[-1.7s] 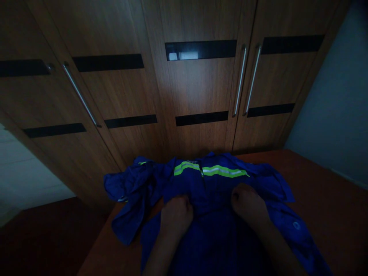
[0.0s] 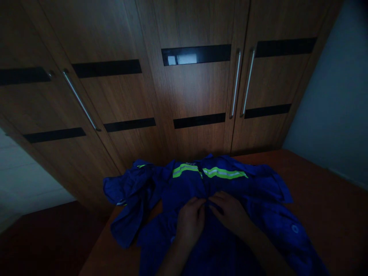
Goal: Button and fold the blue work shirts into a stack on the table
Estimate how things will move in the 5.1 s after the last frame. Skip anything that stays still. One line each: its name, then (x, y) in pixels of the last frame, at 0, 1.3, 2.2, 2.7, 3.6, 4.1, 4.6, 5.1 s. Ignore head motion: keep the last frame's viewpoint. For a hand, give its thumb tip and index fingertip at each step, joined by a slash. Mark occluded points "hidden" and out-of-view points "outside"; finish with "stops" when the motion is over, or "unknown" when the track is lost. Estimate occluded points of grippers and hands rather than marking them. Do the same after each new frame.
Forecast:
left hand: (202, 206)/(210, 201) (180, 203)/(182, 208) (204, 206)/(208, 209) (206, 212)/(212, 214) (200, 204)/(208, 204) (202, 206)/(208, 205) (199, 206)/(208, 209) (193, 200)/(200, 196)
right hand: (213, 206)/(206, 201) (236, 194)/(235, 199) (207, 190)/(204, 182) (210, 177)/(207, 175) (210, 202)/(205, 202) (212, 200)/(205, 197) (210, 200)/(204, 201) (217, 191)/(211, 190)

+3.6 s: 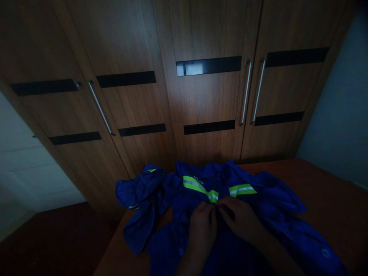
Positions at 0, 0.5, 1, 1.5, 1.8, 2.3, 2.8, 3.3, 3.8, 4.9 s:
left hand: (211, 211)/(219, 213) (213, 214)/(220, 214) (210, 213)/(219, 217) (204, 207)/(211, 203) (180, 199)/(184, 205) (204, 209)/(210, 200) (212, 214)/(216, 205) (207, 213)/(217, 211) (202, 206)/(211, 201) (236, 239)/(220, 201)
right hand: (222, 210)/(217, 210) (224, 209)/(216, 205) (222, 208)/(215, 208) (230, 199)/(222, 198) (260, 186)/(257, 189) (234, 204)/(224, 200) (222, 207)/(216, 207) (221, 208)/(213, 203) (234, 195)/(229, 192) (228, 210)/(218, 209)

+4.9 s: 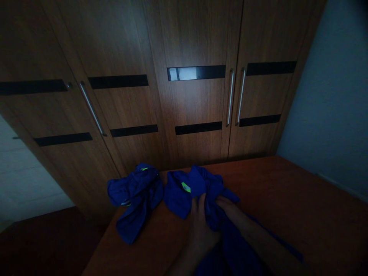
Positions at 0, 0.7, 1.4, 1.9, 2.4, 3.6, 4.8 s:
blue work shirt with reflective stripes: (214, 213) (110, 159) (139, 203) (130, 199) hidden (124, 209) (124, 209)
left hand: (219, 225)/(206, 193) (108, 155)/(105, 134) (148, 192)/(155, 176) (127, 183)/(124, 169) unknown
right hand: (212, 200)/(204, 200) (208, 196)/(206, 199) (209, 207)/(206, 207) (210, 209)/(207, 209) (209, 208)/(207, 208) (202, 202)/(199, 209) (202, 202)/(200, 209)

